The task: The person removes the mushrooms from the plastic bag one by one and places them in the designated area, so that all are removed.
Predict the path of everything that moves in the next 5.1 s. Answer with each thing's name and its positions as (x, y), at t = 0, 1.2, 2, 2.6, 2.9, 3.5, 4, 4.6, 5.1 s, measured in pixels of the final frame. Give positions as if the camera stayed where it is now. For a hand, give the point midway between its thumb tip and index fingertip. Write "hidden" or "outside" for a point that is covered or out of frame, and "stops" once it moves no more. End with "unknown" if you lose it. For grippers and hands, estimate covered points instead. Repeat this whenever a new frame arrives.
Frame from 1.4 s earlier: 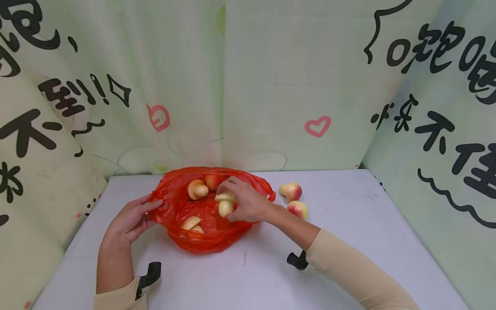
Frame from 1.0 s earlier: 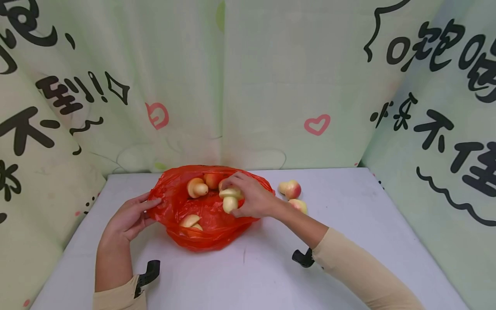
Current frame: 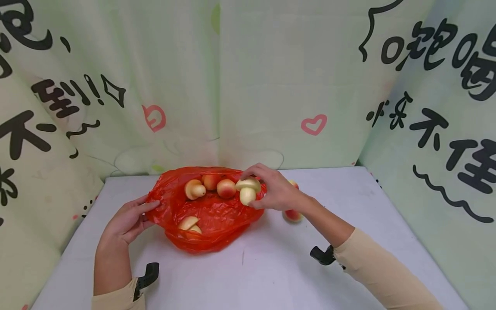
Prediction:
cream and red toy mushroom: (248, 189) (277, 179) (299, 180) (310, 184) (311, 189) (309, 191) stops
right hand: (251, 191) (280, 181) (301, 180) (312, 184) (312, 187) stops

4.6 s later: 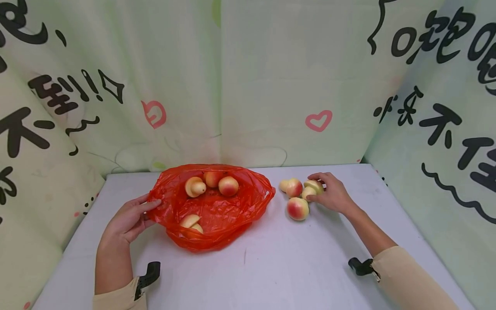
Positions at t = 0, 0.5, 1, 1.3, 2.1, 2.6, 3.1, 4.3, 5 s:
right hand: (313, 187) (314, 187) (312, 183) (307, 179) (276, 180) (246, 186) (224, 196) (200, 219) (198, 224)

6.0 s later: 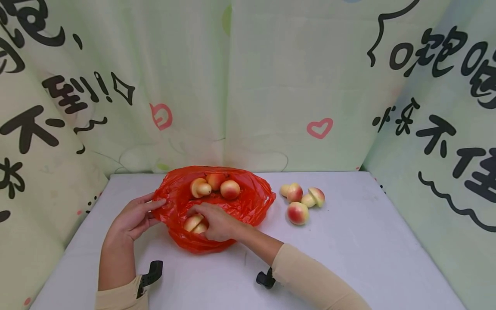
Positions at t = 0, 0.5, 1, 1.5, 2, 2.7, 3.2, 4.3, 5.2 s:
cream and red toy mushroom: (195, 225) (199, 221) (203, 217) (207, 212) (213, 211) (225, 211) (239, 209) (273, 208) (304, 207)
right hand: (201, 224) (205, 221) (208, 215) (213, 210) (219, 210) (230, 210) (245, 207) (279, 205) (310, 204)

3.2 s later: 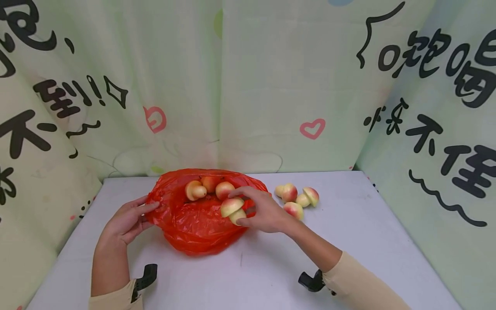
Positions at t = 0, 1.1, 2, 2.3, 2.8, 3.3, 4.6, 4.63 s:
cream and red toy mushroom: (234, 210) (268, 208) (298, 207) (305, 209) (314, 212) stops
right hand: (240, 208) (273, 206) (304, 204) (311, 205) (319, 208) stops

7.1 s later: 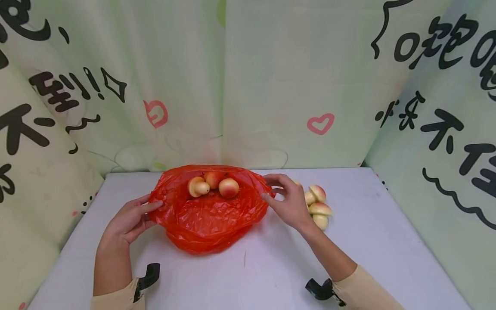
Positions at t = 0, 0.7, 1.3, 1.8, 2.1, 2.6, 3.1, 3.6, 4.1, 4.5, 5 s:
right hand: (268, 185) (246, 182) (235, 180) (232, 180) (232, 180) (232, 183) (233, 183) (234, 184) (232, 185) (234, 188) (236, 191)

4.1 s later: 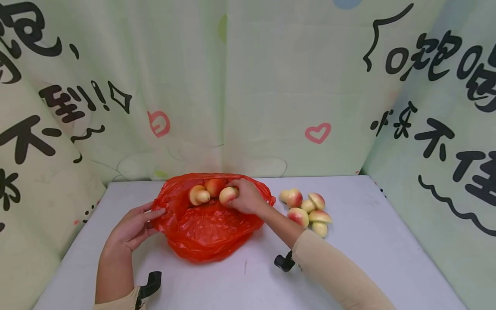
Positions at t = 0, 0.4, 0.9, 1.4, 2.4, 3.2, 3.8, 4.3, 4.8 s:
cream and red toy mushroom: (229, 196) (229, 199) (231, 201) (244, 206) (276, 226) (287, 235) (289, 238) stops
right hand: (233, 194) (234, 196) (237, 199) (248, 204) (281, 226) (290, 235) (292, 237) stops

